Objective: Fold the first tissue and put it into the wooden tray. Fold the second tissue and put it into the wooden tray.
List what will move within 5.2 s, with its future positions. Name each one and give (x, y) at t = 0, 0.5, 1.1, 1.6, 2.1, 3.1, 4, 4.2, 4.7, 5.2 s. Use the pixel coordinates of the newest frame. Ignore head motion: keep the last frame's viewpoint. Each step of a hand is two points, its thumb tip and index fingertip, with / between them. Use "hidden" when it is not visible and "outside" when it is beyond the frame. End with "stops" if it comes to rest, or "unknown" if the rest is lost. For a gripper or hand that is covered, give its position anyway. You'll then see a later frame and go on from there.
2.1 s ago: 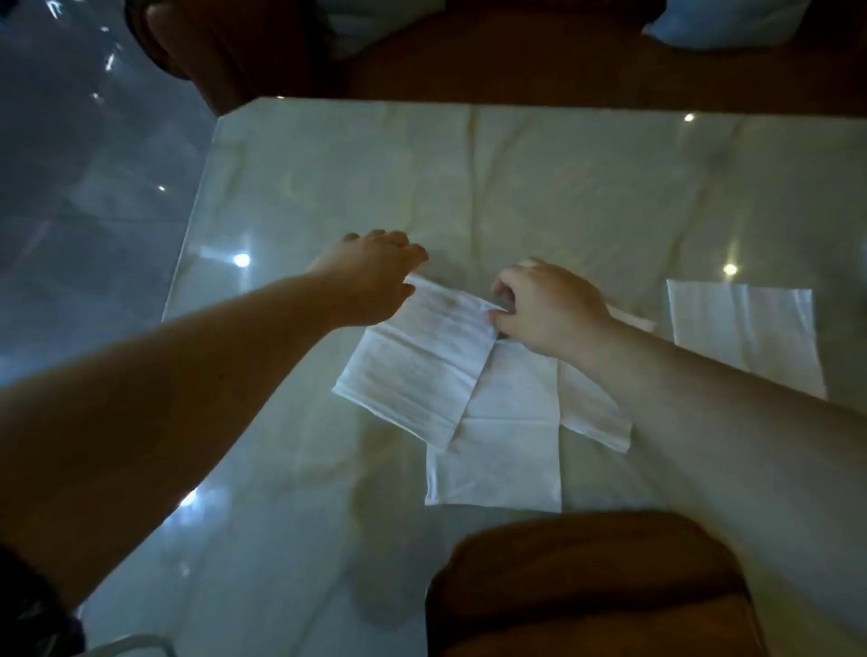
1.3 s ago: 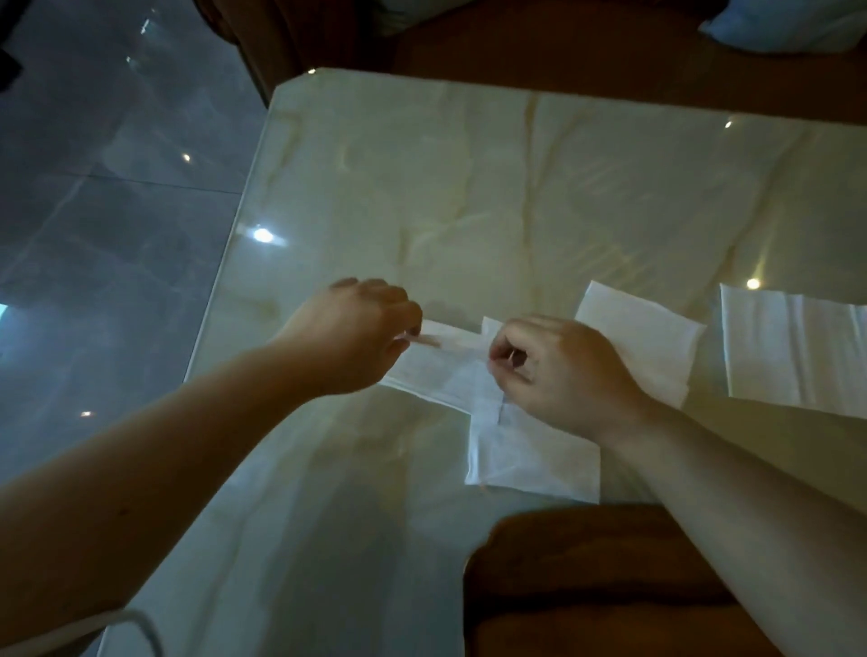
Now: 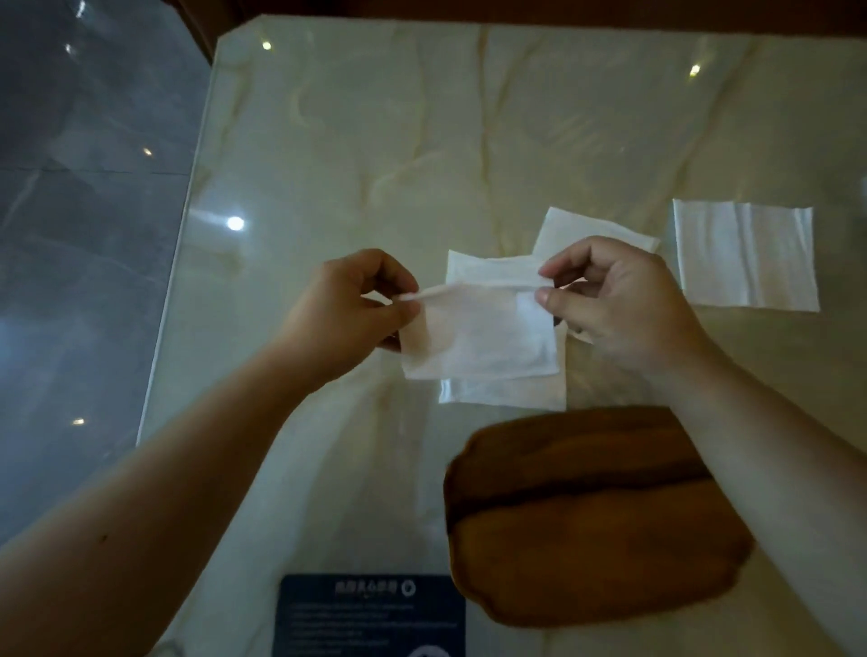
white tissue: (480, 331) (626, 497) (628, 510) (626, 507) (626, 507) (626, 507) (626, 507) (626, 507) (626, 507) hidden
white tissue: (503, 387) (503, 387) (503, 387) (503, 387) (502, 330) (503, 368) (512, 359) (567, 372) (621, 497) (612, 500)
left hand: (412, 302)/(410, 296) (559, 454)/(566, 450) (537, 478)/(553, 475) (467, 299)/(465, 291) (465, 263)/(462, 229) (483, 401)/(472, 373) (488, 327)/(488, 323) (522, 338)/(533, 336) (577, 459)/(583, 457) (573, 466)/(574, 465)
right hand: (533, 294)/(541, 278) (679, 457)/(693, 450) (674, 472)/(677, 466) (590, 296)/(596, 281) (544, 265)/(552, 253) (559, 388)/(564, 372) (539, 339)/(549, 337) (601, 347)/(604, 350) (672, 469)/(680, 471) (661, 472)/(672, 471)

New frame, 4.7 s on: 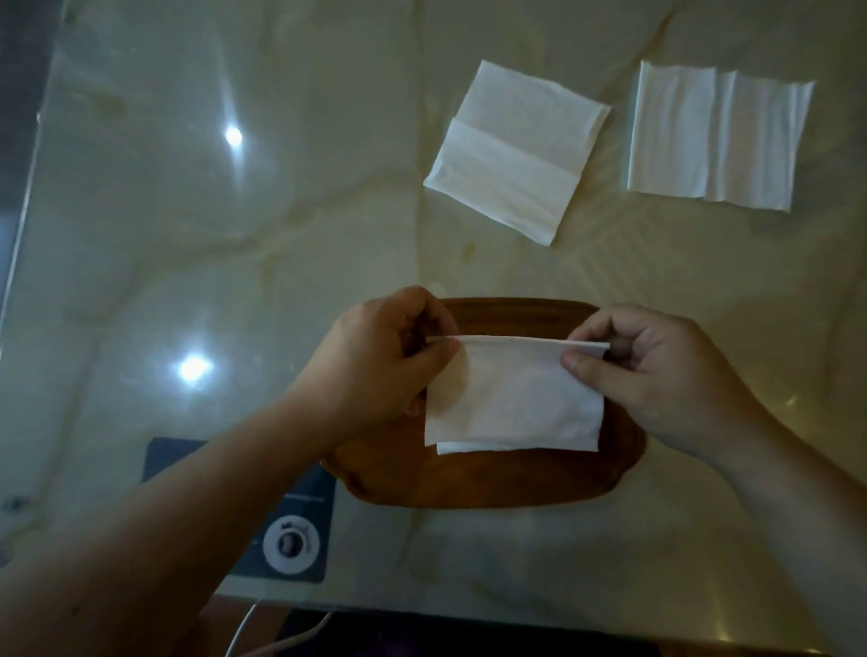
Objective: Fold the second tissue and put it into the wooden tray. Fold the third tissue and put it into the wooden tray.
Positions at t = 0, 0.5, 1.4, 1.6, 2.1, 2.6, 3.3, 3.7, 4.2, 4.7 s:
white tissue: (515, 393) (512, 400) (501, 424) stops
white tissue: (518, 150) (518, 150) (518, 150) (521, 156) (518, 163) (519, 189) (510, 206) (512, 208) (517, 322) (504, 393)
left hand: (452, 338)/(454, 333) (458, 351)/(458, 349) (453, 136)/(439, 129) (462, 159)/(429, 146) (483, 172)/(450, 144) (478, 154)/(475, 146) (473, 139)/(477, 125) (471, 158)/(478, 157) (460, 266)/(458, 266) (451, 345)/(457, 343)
right hand: (560, 359)/(566, 360) (555, 366)/(565, 365) (586, 128)/(598, 114) (585, 102)/(600, 74) (577, 89)/(578, 85) (573, 184)/(579, 175) (567, 174)/(577, 166) (574, 178)/(582, 177) (592, 273)/(599, 269) (558, 358)/(568, 354)

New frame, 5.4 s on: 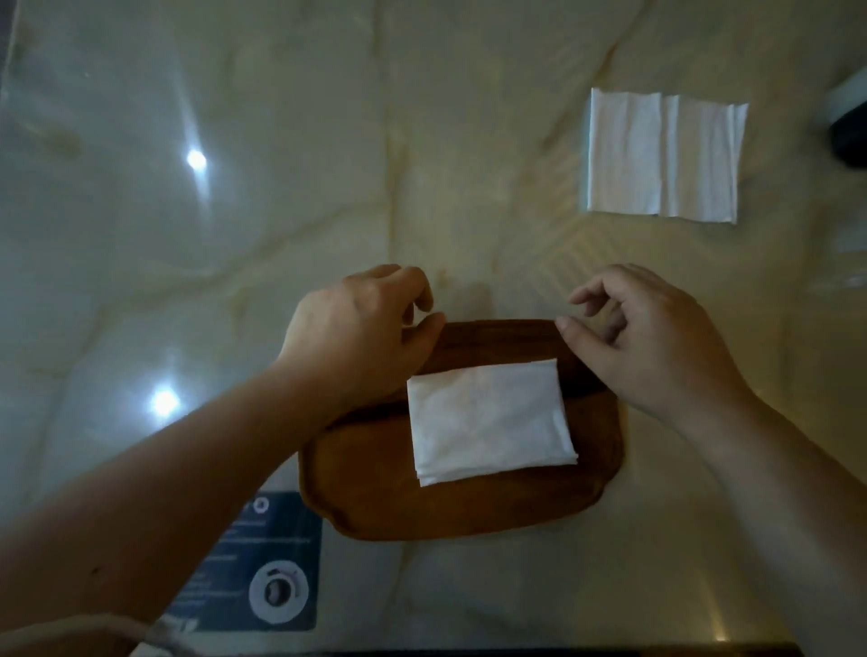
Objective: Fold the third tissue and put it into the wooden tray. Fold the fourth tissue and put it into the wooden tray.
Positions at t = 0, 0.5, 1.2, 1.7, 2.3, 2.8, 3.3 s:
white tissue: (665, 156) (665, 156) (663, 167) (652, 221) (659, 254) (637, 262) (639, 244)
left hand: (442, 311)/(426, 305) (573, 182)/(571, 124) (620, 114)/(604, 102) (621, 235)/(579, 241) (609, 231)/(602, 225) (606, 213)/(601, 194) (608, 207)/(603, 205)
right hand: (558, 318)/(574, 303) (684, 206)/(721, 161) (731, 185)/(745, 186) (703, 144)/(706, 133) (706, 240)/(702, 208) (704, 222)/(707, 216) (691, 219)/(706, 221)

